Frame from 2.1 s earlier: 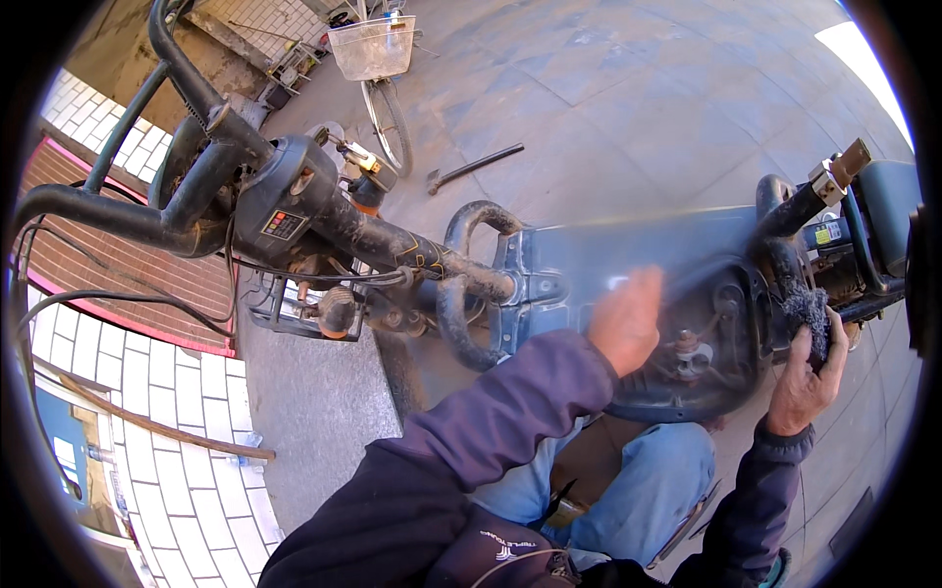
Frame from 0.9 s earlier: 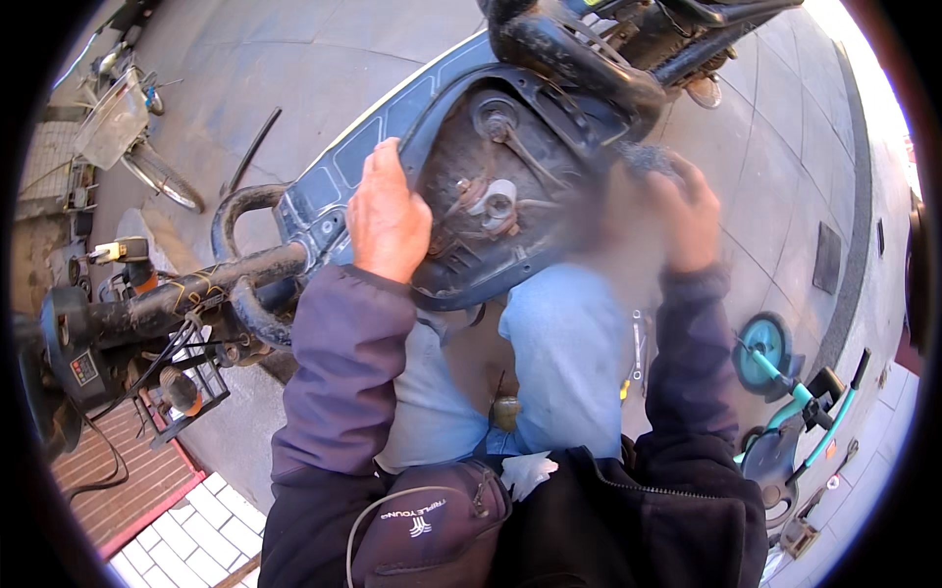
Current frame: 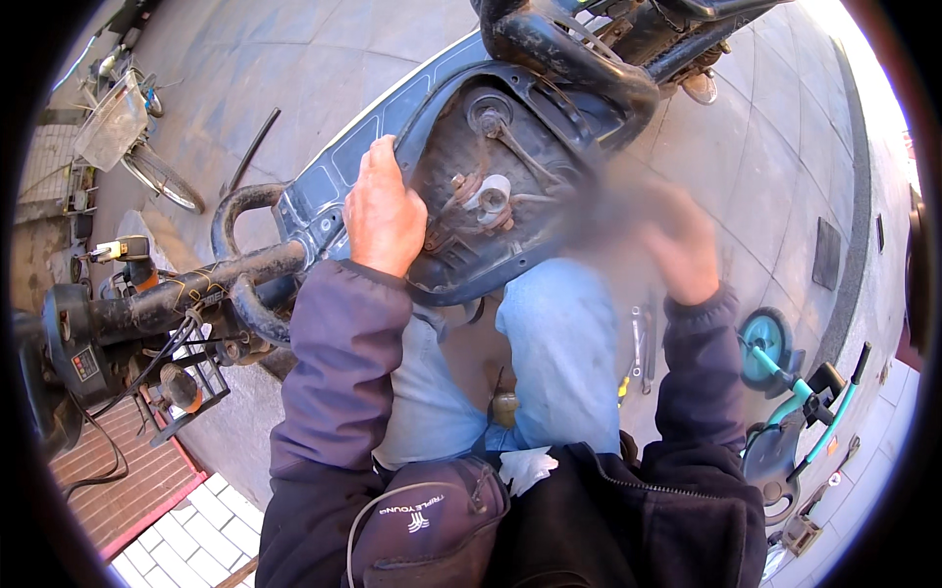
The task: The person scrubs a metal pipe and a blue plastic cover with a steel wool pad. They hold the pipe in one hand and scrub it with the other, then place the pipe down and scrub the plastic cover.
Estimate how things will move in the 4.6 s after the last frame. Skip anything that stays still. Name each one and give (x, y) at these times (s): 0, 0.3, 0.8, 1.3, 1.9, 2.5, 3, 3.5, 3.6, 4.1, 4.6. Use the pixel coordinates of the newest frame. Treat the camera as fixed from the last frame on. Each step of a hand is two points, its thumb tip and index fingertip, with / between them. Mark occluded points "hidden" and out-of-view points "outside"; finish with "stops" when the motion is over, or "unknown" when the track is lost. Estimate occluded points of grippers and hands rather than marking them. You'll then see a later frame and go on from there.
dark blue scooter saddle with metal springs: (495, 187) (494, 185) (495, 186) (493, 189) (494, 187) (514, 183) (481, 186) (498, 186) stops
steel wool pad: (611, 209) (618, 175) (586, 161) (554, 149) (556, 138) (587, 149) (527, 137) (663, 74) (671, 80) (612, 133) (625, 198)
left hand: (395, 184)/(388, 138) (396, 183)/(387, 137) (408, 186)/(400, 138) (420, 185)/(411, 146) (421, 183)/(412, 145) (425, 180)/(420, 138) (394, 194)/(385, 143) (397, 187)/(389, 138) (396, 185)/(388, 138) stops
right hand: (632, 226)/(635, 189) (616, 186)/(640, 156) (578, 171)/(568, 118) (592, 152)/(559, 114) (578, 150)/(583, 147) (580, 157)/(569, 140) (543, 154)/(552, 148) (660, 100)/(675, 99) (687, 101)/(697, 96) (613, 146)/(632, 120) (623, 224)/(631, 180)

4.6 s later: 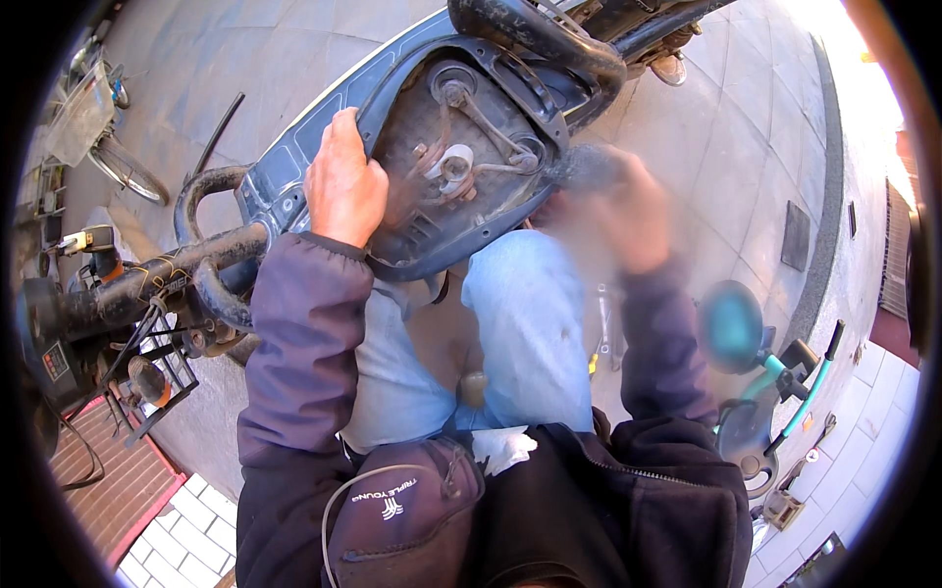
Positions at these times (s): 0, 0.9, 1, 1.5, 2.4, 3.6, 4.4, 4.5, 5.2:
steel wool pad: (589, 171) (491, 190) (492, 190) (489, 193) (484, 198) hidden hidden hidden (477, 211)
right hand: (588, 196)/(595, 154) (492, 218)/(521, 188) (498, 216)/(531, 175) (466, 232)/(485, 186) (499, 205)/(499, 183) (473, 214)/(497, 164) (479, 211)/(505, 176) (482, 205)/(502, 175) (455, 222)/(505, 196)

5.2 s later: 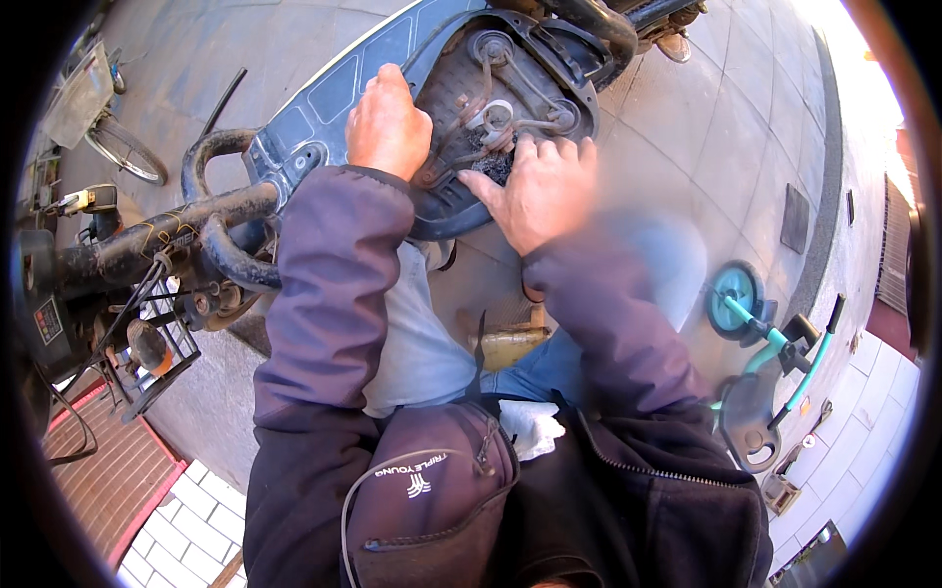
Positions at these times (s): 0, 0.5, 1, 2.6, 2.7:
dark blue scooter saddle with metal springs: (495, 121) (504, 113) (506, 111) (447, 113) (446, 113)
steel wool pad: (496, 166) (532, 135) (530, 133) (640, 109) (640, 109)
left hand: (400, 103)/(395, 90) (414, 105)/(403, 89) (411, 95)/(405, 78) (353, 107)/(342, 66) (352, 110)/(341, 68)
right hand: (475, 176)/(524, 152) (536, 149)/(545, 121) (541, 144)/(549, 110) (667, 116)/(667, 108) (664, 117)/(666, 109)

